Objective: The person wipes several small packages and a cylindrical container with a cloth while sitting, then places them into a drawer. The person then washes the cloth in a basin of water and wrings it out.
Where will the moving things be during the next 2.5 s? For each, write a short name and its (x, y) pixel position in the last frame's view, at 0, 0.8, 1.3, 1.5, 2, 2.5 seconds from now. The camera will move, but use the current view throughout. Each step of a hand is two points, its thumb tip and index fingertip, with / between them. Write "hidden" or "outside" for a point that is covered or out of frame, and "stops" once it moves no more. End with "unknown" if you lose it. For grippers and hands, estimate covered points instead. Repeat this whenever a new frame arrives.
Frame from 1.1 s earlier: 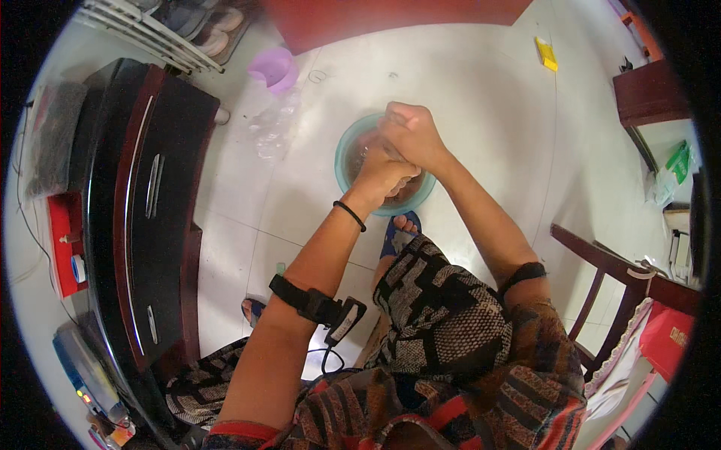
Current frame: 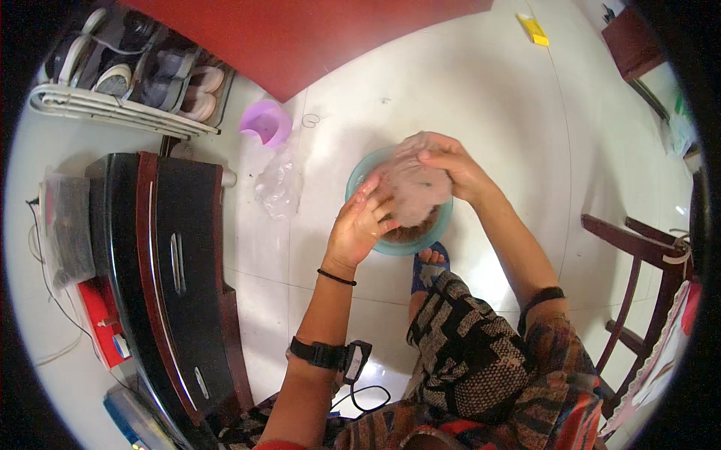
pinkish-brown cloth: (412, 180) (271, 221) (108, 331) (107, 359) (125, 388) (211, 445)
left hand: (361, 192)/(382, 178) (294, 261)/(275, 254) (118, 346)/(99, 316) (119, 378)/(99, 357) (164, 421)/(148, 386) (214, 449)/(211, 442)
right hand: (423, 155)/(410, 146) (256, 236)/(249, 225) (73, 339)/(75, 298) (98, 361)/(98, 335) (112, 381)/(104, 368) (206, 449)/(204, 444)

